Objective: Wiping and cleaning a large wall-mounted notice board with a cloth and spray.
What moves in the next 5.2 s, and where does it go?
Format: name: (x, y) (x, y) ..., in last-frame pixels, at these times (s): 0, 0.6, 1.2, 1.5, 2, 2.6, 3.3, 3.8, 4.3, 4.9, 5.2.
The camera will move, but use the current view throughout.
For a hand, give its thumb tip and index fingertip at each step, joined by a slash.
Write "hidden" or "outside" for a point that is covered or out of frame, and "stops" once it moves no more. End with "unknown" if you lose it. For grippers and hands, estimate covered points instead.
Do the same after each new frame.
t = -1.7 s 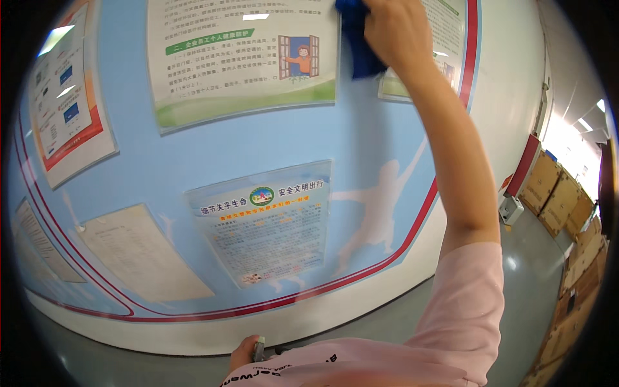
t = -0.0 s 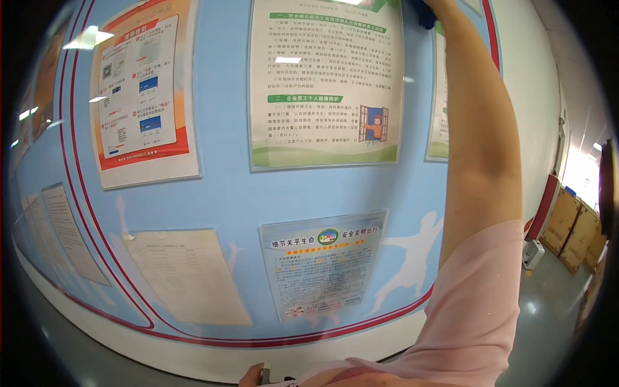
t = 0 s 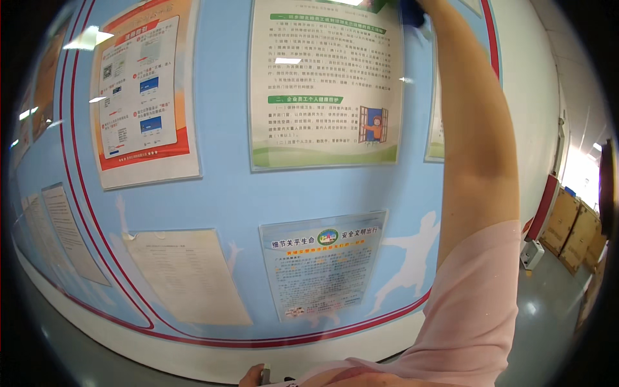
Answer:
blue cleaning cloth: (411, 13) (405, 21) (398, 32) (463, 44) (490, 69) (408, 42) (444, 44) (343, 22) (292, 20) (423, 83) (421, 150)
green spray bottle: (266, 377) (264, 372) (274, 366) (280, 362) (281, 363) (276, 369) (278, 371) (275, 372) (273, 369) (281, 374) (260, 377)
left hand: (266, 379)/(263, 366) (265, 374)/(262, 362) (269, 361)/(269, 355) (282, 362)/(280, 353) (283, 362)/(281, 352) (277, 370)/(276, 360) (285, 366)/(281, 358) (277, 371)/(272, 361) (267, 377)/(265, 369) (274, 375)/(266, 363) (265, 372)/(253, 349)
right hand: outside outside outside (454, 4)/(457, 6) (485, 49)/(489, 46) outside (438, 3)/(436, 0) outside outside (420, 61)/(412, 43) (421, 181)/(409, 167)

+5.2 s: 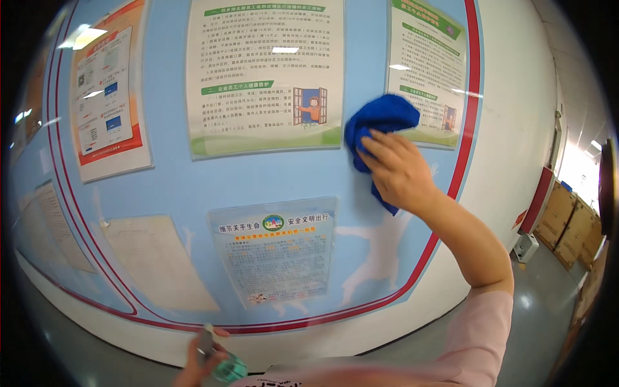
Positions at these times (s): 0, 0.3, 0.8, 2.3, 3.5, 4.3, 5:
blue cleaning cloth: (377, 131) (371, 142) (365, 143) outside outside outside (344, 15)
green spray bottle: (224, 363) (122, 152) (282, 27) (117, 359) (152, 359) (138, 354) (158, 359)
left hand: (228, 358)/(219, 335) (138, 81)/(147, 89) outside (124, 358)/(126, 349) (145, 349)/(146, 337) (151, 352)/(152, 342) (143, 348)/(149, 336)
right hand: (379, 165)/(364, 150) (371, 176)/(358, 162) (369, 177)/(354, 162) outside outside outside outside

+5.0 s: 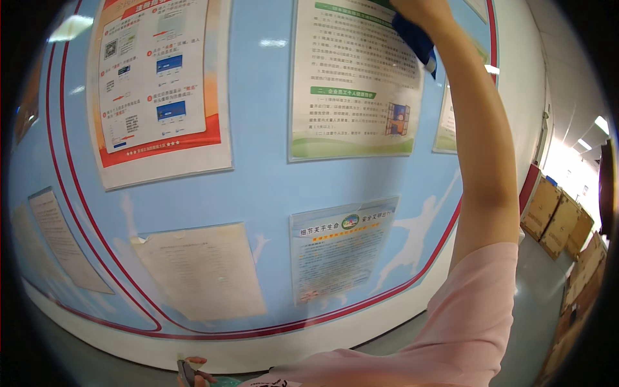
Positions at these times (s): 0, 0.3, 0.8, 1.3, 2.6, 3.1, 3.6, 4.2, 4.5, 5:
blue cleaning cloth: (414, 39) (412, 35) outside (125, 11) (278, 48) outside (325, 2) (445, 46) (466, 51) (491, 56)
green spray bottle: (213, 380) (205, 383) outside (159, 384) (194, 384) outside outside (280, 357) (311, 350) (314, 348)
left hand: (197, 374)/(194, 357) (196, 377)/(190, 362) (183, 385)/(177, 369) outside/(174, 386) (192, 376)/(189, 361) outside/(190, 374) outside/(199, 373) (307, 361)/(286, 350) (339, 346)/(314, 339) (337, 347)/(319, 339)

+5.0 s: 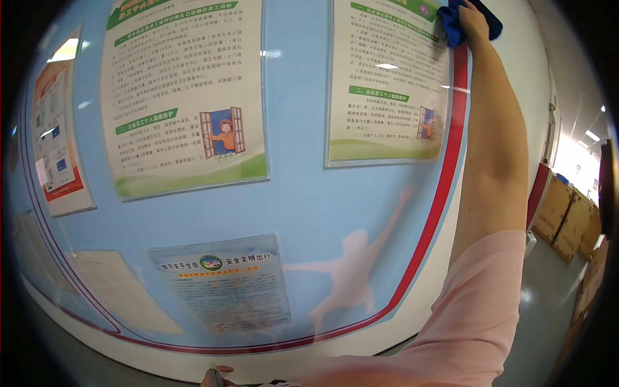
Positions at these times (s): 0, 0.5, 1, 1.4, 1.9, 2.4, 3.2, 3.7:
blue cleaning cloth: (462, 21) (391, 14) (161, 29) (218, 4) (338, 21) (308, 34) (324, 63) (308, 4)
green spray bottle: (216, 378) (191, 377) (167, 381) (164, 383) (183, 384) (189, 380) (190, 385) (180, 386)
left hand: (239, 385)/(227, 371) (212, 385)/(203, 373) outside/(178, 376) outside/(178, 379) (190, 382)/(181, 367) (200, 384)/(194, 369) (185, 378)/(182, 363) outside/(184, 376)
right hand: (460, 9)/(457, 0) outside outside outside outside (294, 64)/(276, 27) (314, 21)/outside outside

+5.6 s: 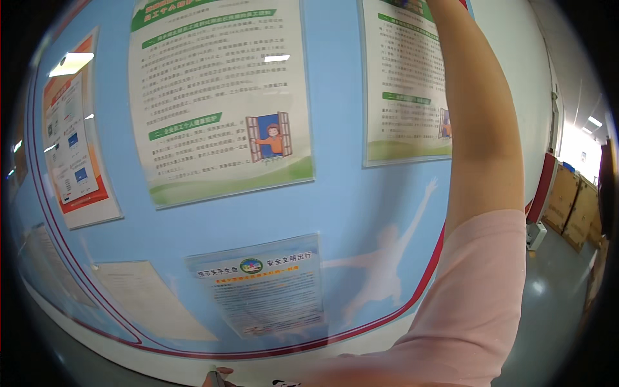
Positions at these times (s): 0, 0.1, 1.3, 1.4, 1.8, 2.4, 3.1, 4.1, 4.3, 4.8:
blue cleaning cloth: (399, 3) (422, 7) (430, 250) (411, 288) (433, 241) (371, 210) (351, 231) (390, 264) (440, 206) (363, 319)
green spray bottle: (217, 380) (221, 382) (310, 373) (312, 375) (307, 384) (302, 382) outside outside outside (308, 384)
left hand: (236, 381)/(225, 370) (240, 377)/(229, 367) (320, 372)/(304, 356) (323, 376)/(307, 359) (315, 385)/(298, 369) (309, 385)/(295, 369) outside/(287, 378) outside/(288, 377) outside/(290, 376) outside/(296, 370)
right hand: outside outside (429, 257)/(424, 246) (409, 293)/(405, 283) (432, 245)/(429, 232) (363, 232)/(351, 223) (343, 255)/(342, 247) (384, 276)/(379, 273) (432, 209)/(434, 192) (365, 328)/(359, 327)

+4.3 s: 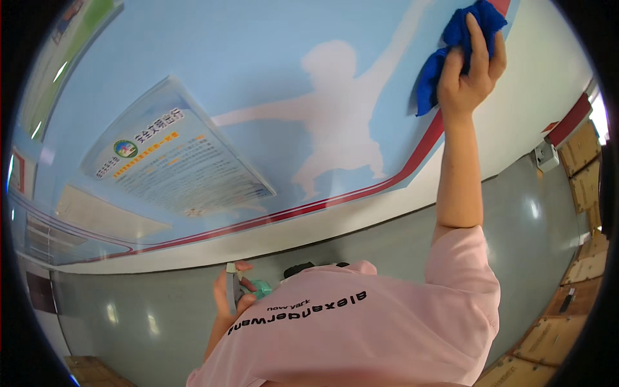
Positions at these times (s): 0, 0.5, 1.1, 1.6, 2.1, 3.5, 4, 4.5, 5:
blue cleaning cloth: (458, 50) (343, 189) (445, 120) (394, 185) (369, 185) (392, 147) (284, 183) (211, 196) (260, 192)
green spray bottle: (251, 288) (257, 282) (258, 286) (261, 280) (253, 284) (240, 281) (231, 283) (241, 285) (247, 276)
left hand: (252, 300)/(244, 267) (258, 293)/(249, 261) (255, 294)/(246, 262) (260, 289)/(252, 257) (252, 294)/(246, 261) (242, 290)/(242, 267) (232, 288)/(230, 270) (243, 288)/(237, 275) (248, 278)/(239, 264)
right hand: (445, 52)/(449, 24) (346, 201)/(338, 199) (438, 125)/(453, 106) (391, 187)/(414, 180) (369, 183)/(387, 182) (390, 150)/(413, 146) (282, 187)/(293, 173) (217, 208)/(212, 205) (270, 200)/(263, 199)

